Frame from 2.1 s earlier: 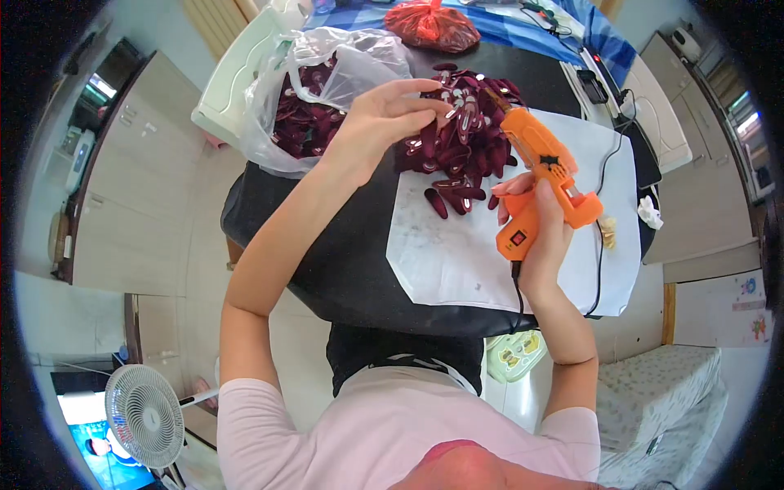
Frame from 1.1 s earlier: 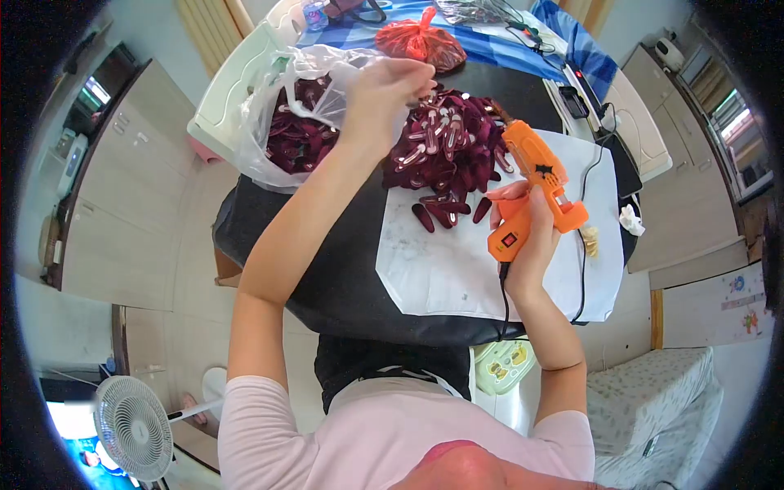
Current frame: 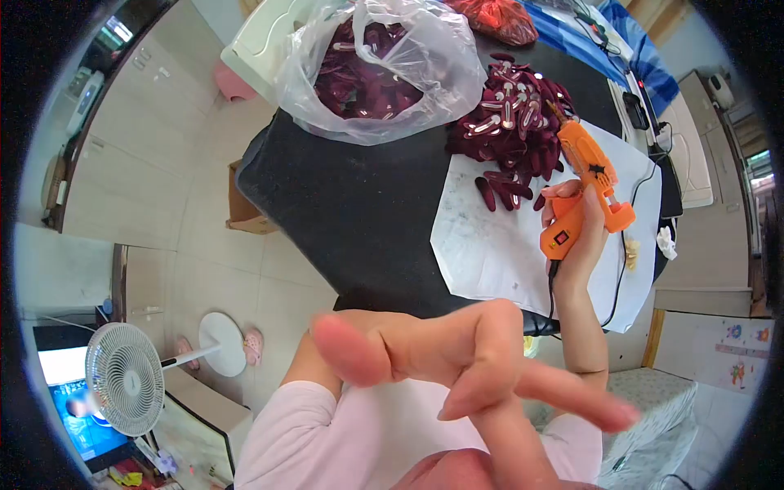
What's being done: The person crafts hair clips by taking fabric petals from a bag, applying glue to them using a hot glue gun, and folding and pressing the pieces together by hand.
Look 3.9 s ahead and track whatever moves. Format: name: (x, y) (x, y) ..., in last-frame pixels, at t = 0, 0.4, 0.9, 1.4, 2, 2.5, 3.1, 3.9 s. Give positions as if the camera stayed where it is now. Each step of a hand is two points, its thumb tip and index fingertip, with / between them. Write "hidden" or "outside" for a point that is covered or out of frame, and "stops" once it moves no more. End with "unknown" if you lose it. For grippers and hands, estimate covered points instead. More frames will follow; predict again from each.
orange hot glue gun: (592, 169) (592, 167) (590, 168) (557, 169) (602, 228) (584, 242) stops
clear plastic bag of maroon hair clips: (380, 71) (380, 71) (380, 71) (380, 71) (380, 71) (380, 71) (380, 71) (367, 16)
left hand: (278, 234)/(436, 432) (345, 240)/(465, 385) (383, 266)/(491, 415) (335, 288)/(461, 420) (339, 374)/(457, 421) (341, 242)/(339, 234) (273, 66)/(277, 56) (265, 11)/outside
right hand: (591, 189)/(566, 190) (594, 188)/(566, 192) (592, 189)/(564, 193) (555, 191)/(536, 195) (594, 253)/(617, 238) (606, 269)/(621, 237) (475, 225)/(475, 200) outside

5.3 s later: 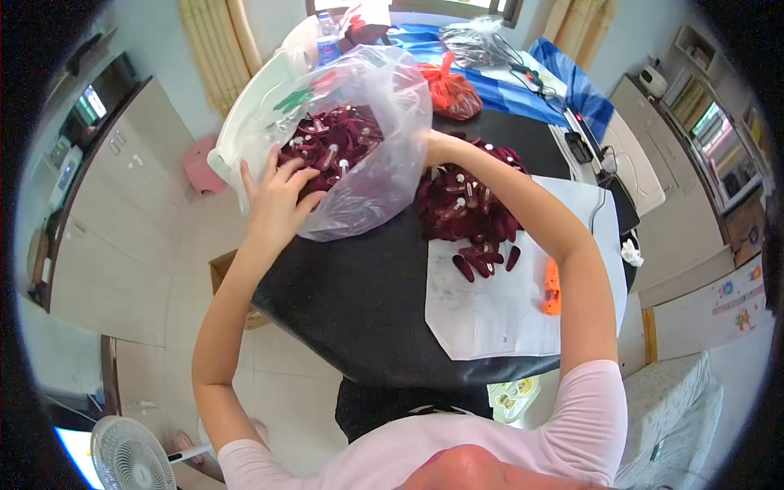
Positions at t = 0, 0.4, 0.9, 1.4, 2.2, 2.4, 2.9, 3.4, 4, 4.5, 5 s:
orange hot glue gun: (551, 288) (551, 288) (551, 288) (551, 288) (551, 288) (551, 288) (624, 264) (551, 209) (515, 264) stops
clear plastic bag of maroon hair clips: (341, 145) (341, 158) (346, 172) (345, 170) (352, 167) stops
maroon fabric hair clip: hidden hidden hidden hidden hidden hidden (323, 213) (456, 243) (441, 245) stops
left hand: (317, 196)/(314, 173) (357, 249)/(368, 223) (301, 241)/(301, 221) (319, 255)/(317, 244) (325, 207)/(331, 195) (337, 212)/(327, 206) (340, 205)/(330, 201) (459, 251)/(459, 233) (440, 256)/(441, 252) stops
right hand: (406, 175)/(390, 158) (488, 140)/(493, 135) (410, 181)/(403, 164) (397, 209)/(388, 201) (572, 306)/(588, 275) (563, 305)/(577, 271) (613, 283)/(603, 264) (543, 238)/(524, 227) (508, 296)/(496, 271) stops

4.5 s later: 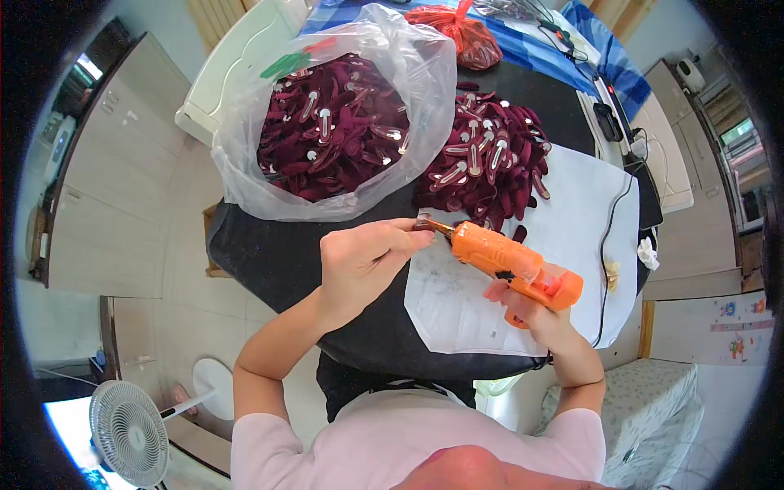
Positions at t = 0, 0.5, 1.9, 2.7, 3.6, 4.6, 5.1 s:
orange hot glue gun: (511, 262) (508, 260) (510, 259) (510, 259) (587, 212) (580, 197) (575, 196)
maroon fabric hair clip: (423, 227) (422, 226) (423, 225) (420, 222) (423, 229) (393, 222) (399, 223)
left hand: (419, 238)/(420, 234) (421, 240)/(421, 236) (421, 242)/(416, 241) (416, 237)/(413, 237) (416, 242)/(412, 238) (375, 206)/(398, 226) (387, 210)/(398, 230)
right hand: (504, 296)/(494, 269) (502, 293)/(492, 272) (503, 294)/(493, 264) (502, 291)/(495, 268) (572, 230)/(557, 233) (578, 220)/(552, 226) (574, 219)/(549, 227)

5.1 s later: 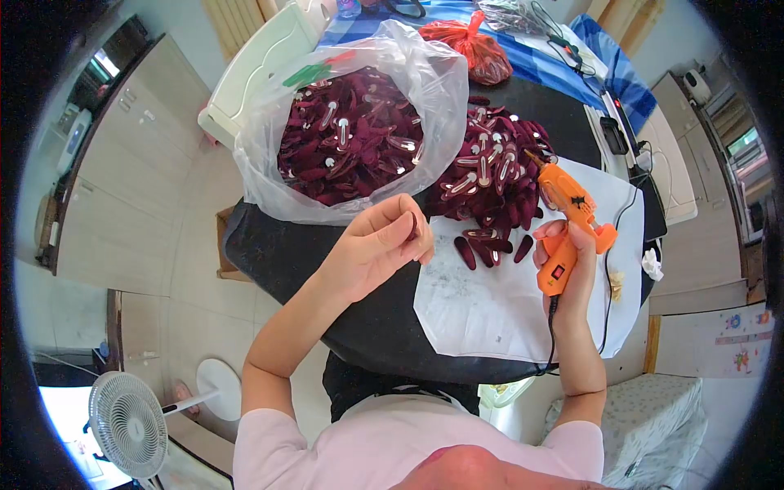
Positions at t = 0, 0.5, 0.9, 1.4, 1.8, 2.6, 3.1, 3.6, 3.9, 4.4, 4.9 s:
orange hot glue gun: (573, 202) (572, 204) (569, 201) (567, 202) (565, 203) (513, 273) (518, 293) (523, 280) (522, 282) (512, 282) (535, 268)
maroon fabric hair clip: (413, 225) (403, 222) (371, 206) (378, 232) (427, 250) (472, 291) (478, 293) (471, 285) (475, 287) stops
left hand: (403, 212)/(411, 232) (395, 213)/(408, 228) (360, 180)/(417, 161) (367, 204)/(404, 178) (425, 241)/(446, 195) (456, 294)/(455, 292) (463, 304)/(467, 296) (455, 289)/(458, 290) (458, 291)/(462, 284) stops
right hand: (576, 226)/(552, 234) (574, 227)/(551, 235) (573, 226)/(549, 235) (569, 226)/(549, 236) (569, 227)/(546, 236) (471, 306)/(487, 275) (478, 295)/(493, 271) (468, 300)/(488, 275) (469, 300)/(492, 277) (465, 298)/(489, 272) (475, 309)/(493, 267)

